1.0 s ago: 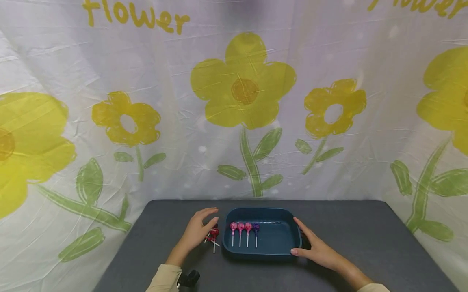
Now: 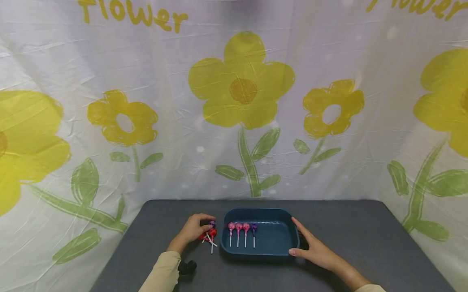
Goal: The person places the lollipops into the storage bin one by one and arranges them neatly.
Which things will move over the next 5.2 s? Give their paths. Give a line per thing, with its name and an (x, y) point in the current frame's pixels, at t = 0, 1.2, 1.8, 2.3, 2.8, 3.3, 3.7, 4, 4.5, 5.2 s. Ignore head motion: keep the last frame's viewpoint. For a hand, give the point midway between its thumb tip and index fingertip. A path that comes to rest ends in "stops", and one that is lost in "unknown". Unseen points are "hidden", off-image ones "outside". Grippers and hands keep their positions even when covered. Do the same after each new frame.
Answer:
purple lollipop: (212, 226) (210, 225) (209, 225) (211, 225) (212, 221) (218, 212) (237, 211) (245, 214) (256, 218) (261, 225)
left hand: (210, 222) (208, 220) (207, 222) (208, 222) (210, 218) (217, 207) (235, 208) (243, 210) (254, 215) (259, 222)

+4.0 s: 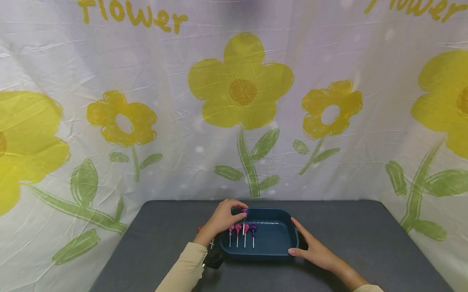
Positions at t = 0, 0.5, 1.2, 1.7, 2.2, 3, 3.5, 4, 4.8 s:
purple lollipop: (245, 214) (255, 218) (261, 225) (261, 227) (261, 228) stops
left hand: (243, 210) (253, 216) (258, 222) (259, 224) (259, 225) (259, 226) (258, 227) (257, 227) (258, 223)

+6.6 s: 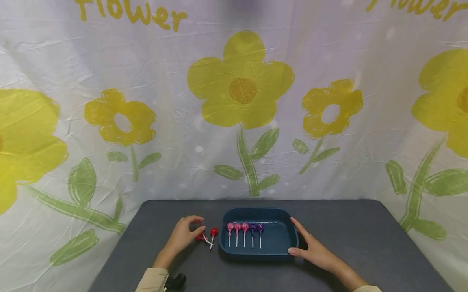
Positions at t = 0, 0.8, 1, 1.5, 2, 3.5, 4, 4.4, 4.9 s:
red lollipop: (214, 235) (214, 234) (213, 235) (213, 235) (211, 232) (214, 215) (229, 212) (241, 212) (252, 216)
left hand: (201, 223) (211, 230) (212, 230) (212, 231) (210, 229) (212, 212) (227, 208) (238, 209) (250, 211)

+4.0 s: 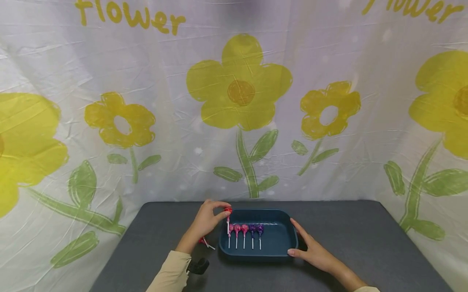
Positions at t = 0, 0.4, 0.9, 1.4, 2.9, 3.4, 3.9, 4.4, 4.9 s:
red lollipop: (228, 213) (240, 213) (252, 217) (262, 222) (270, 228) stops
left hand: (227, 210) (238, 210) (250, 212) (260, 218) (268, 225) stops

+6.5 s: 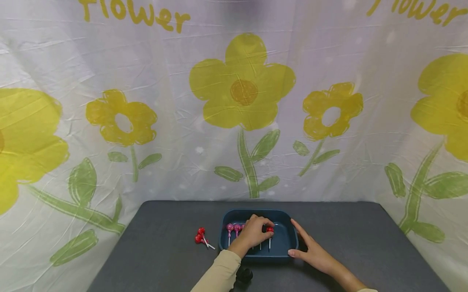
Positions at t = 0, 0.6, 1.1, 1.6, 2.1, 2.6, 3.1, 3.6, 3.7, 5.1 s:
left hand: (270, 229) (267, 228) (268, 227) (268, 225) (268, 226) (267, 225) (259, 220) (234, 212) (229, 212) (200, 228)

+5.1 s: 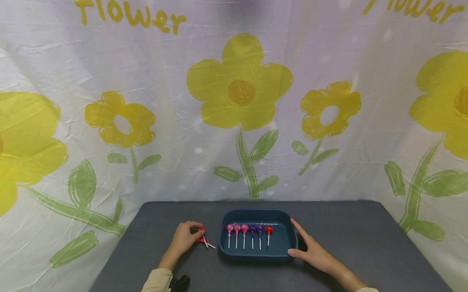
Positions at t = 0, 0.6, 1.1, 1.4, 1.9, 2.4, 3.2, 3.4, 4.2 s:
red lollipop: (202, 232) (202, 232) (201, 232) (202, 227) (207, 219) (218, 216) (249, 215) (255, 217) (274, 226)
left hand: (200, 228) (200, 229) (200, 229) (200, 225) (205, 216) (217, 211) (248, 212) (254, 214) (273, 224)

